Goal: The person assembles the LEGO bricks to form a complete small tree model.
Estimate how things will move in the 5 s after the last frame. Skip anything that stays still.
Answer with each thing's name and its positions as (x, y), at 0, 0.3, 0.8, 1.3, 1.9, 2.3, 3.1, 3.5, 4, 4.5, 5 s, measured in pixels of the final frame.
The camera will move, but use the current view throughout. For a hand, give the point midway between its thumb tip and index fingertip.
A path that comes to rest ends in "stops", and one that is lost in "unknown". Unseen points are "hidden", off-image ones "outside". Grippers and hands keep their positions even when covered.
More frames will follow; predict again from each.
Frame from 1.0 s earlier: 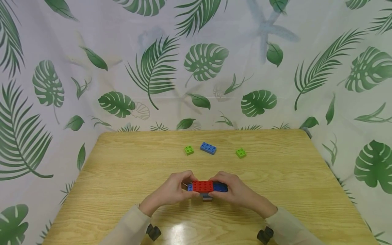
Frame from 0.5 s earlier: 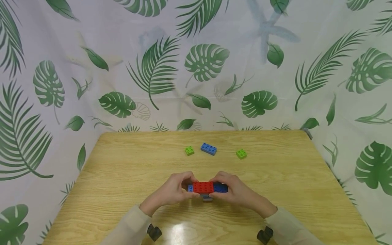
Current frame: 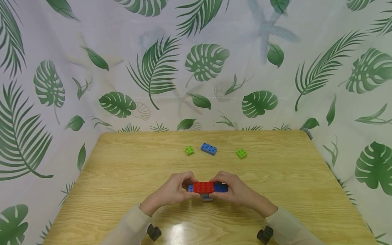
small green LEGO brick: (241, 154) (241, 154) (241, 154) (241, 154) (242, 153) (241, 154) (236, 155) (225, 163) (220, 171) (217, 181) (216, 184)
right hand: (213, 184) (213, 184) (229, 161) (244, 150) (244, 152) (244, 152) (239, 153) (230, 161) (225, 169) (222, 177) (222, 180)

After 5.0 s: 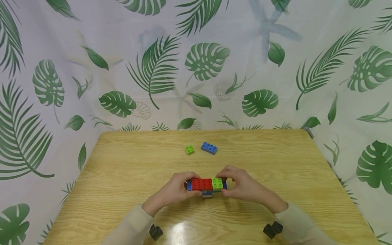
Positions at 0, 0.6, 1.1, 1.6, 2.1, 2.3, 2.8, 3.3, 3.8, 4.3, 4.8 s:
right hand: (223, 179) (220, 180) (220, 180) (219, 179) (219, 180) (218, 180) (218, 180) (218, 180) (219, 180) (219, 169) (219, 150)

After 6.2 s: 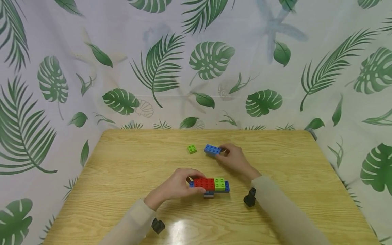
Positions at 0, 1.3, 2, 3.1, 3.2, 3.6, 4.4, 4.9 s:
long blue LEGO brick: (213, 150) (213, 176) (211, 181) stops
right hand: (222, 149) (222, 173) (221, 177) stops

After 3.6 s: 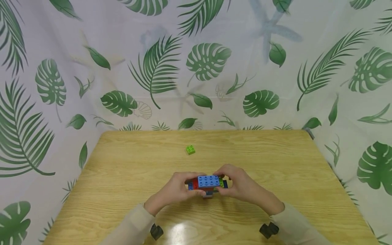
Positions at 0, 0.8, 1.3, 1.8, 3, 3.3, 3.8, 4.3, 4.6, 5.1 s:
small green LEGO brick: (190, 150) (190, 150) (190, 150) (190, 150) (190, 150) (191, 149) (191, 149) (195, 148) (197, 152) (201, 160)
left hand: (211, 178) (213, 175) (213, 176) (212, 173) (194, 147) (195, 147) (196, 148) (200, 148) (202, 151) (205, 159)

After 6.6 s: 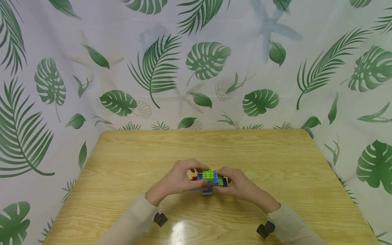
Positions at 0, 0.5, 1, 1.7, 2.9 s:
red and blue LEGO tree assembly: (207, 189) (207, 189) (207, 189) (207, 188) (203, 168)
small green LEGO brick: (220, 181) (221, 182) (220, 182) (220, 181) (212, 160)
long blue LEGO brick: (211, 181) (211, 182) (211, 182) (211, 181) (202, 155)
small green LEGO brick: (208, 175) (208, 176) (208, 176) (208, 176) (202, 149)
left hand: (213, 172) (213, 174) (212, 174) (213, 173) (201, 156)
right hand: (217, 177) (217, 176) (216, 176) (217, 176) (217, 159)

